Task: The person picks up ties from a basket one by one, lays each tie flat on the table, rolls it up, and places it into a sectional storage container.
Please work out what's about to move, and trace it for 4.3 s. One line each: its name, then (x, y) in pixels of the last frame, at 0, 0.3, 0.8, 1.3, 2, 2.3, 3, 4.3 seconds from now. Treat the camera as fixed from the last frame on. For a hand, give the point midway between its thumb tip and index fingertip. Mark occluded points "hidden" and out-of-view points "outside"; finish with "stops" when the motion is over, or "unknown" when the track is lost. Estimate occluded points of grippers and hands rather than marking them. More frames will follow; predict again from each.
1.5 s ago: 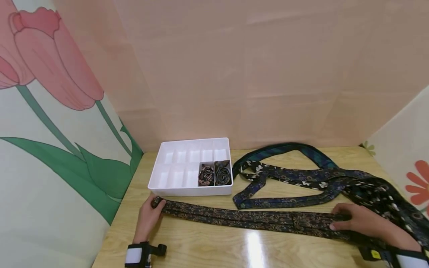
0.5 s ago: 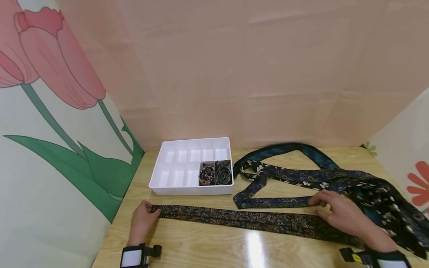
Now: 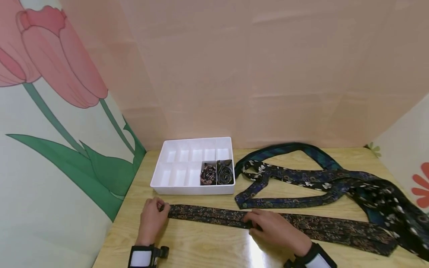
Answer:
left hand: (176, 205) (177, 207) (186, 206) (188, 205) (202, 214) (201, 216) (200, 212) (215, 218)
right hand: (257, 226) (256, 228) (234, 222) (232, 224) (232, 223) (221, 217) (205, 215) (218, 218)

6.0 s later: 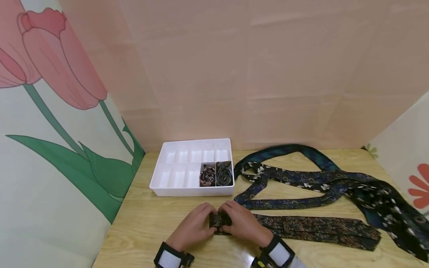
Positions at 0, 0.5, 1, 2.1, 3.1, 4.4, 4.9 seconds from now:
dark brown floral tie: (290, 227) (289, 228) (289, 228) (288, 228) (284, 227) (282, 227) (279, 227)
left hand: (227, 221) (231, 223) (234, 223) (237, 222) (242, 225) (249, 230) (251, 230)
right hand: (229, 221) (231, 222) (234, 222) (239, 224) (243, 226) (248, 228) (250, 228)

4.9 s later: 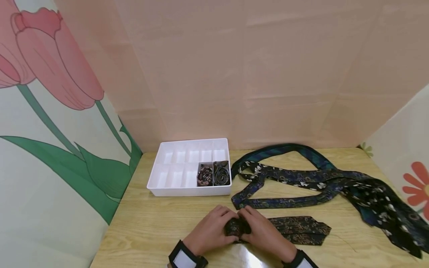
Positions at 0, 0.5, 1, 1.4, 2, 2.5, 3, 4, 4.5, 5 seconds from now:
dark brown floral tie: (276, 226) (237, 228) (238, 228) (240, 230) (239, 231) (239, 230) (241, 231) (244, 231) stops
right hand: (247, 227) (246, 226) (248, 225) (249, 228) (249, 225) (250, 229) (252, 228) (255, 229) stops

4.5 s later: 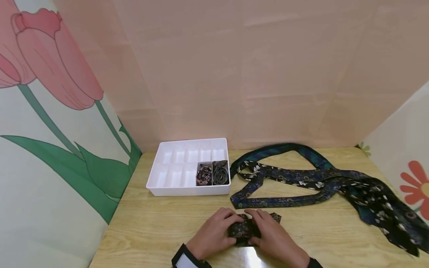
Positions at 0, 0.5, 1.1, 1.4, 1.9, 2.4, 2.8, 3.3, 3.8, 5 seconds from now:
dark brown floral tie: (244, 229) (243, 231) (245, 233) (246, 234) (248, 235) (248, 230) (249, 226) (244, 220) (240, 212) (220, 196)
left hand: (251, 230) (253, 229) (256, 230) (257, 230) (261, 233) (257, 225) (252, 219) (254, 209) (251, 208) (233, 193)
right hand: (256, 227) (255, 228) (257, 229) (257, 230) (259, 232) (262, 231) (264, 228) (261, 217) (253, 211) (249, 186)

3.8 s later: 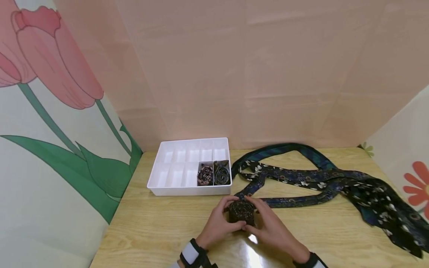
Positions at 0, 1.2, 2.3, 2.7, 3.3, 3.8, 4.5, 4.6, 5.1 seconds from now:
dark brown floral tie: (241, 213) (221, 196) (188, 168) (190, 170) (190, 173) stops
navy patterned tie: (330, 191) (330, 191) (330, 191) (330, 191) (330, 191) (330, 191) (330, 191) (329, 191) (319, 184)
left hand: (253, 209) (235, 193) (201, 170) (203, 169) (203, 173) (204, 175) (222, 188) (231, 194) (252, 204)
right hand: (255, 211) (250, 186) (241, 178) (241, 178) (241, 178) (241, 179) (257, 200) (257, 201) (254, 203)

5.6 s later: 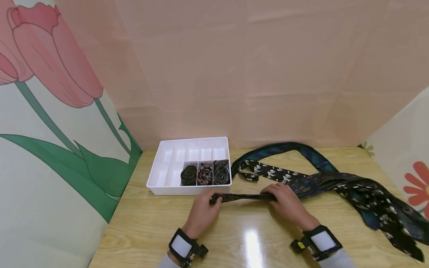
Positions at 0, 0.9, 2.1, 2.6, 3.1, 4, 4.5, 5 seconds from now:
navy patterned tie: (308, 186) (281, 190) (262, 195) (260, 200) (260, 213) (260, 217) (260, 214) (262, 214)
left hand: (234, 196) (197, 185) (168, 187) (161, 190) (157, 196) (157, 198) (159, 199) (160, 203)
right hand: (277, 197) (312, 187) (322, 187) (314, 191) (319, 211) (341, 215) (344, 212) (319, 207)

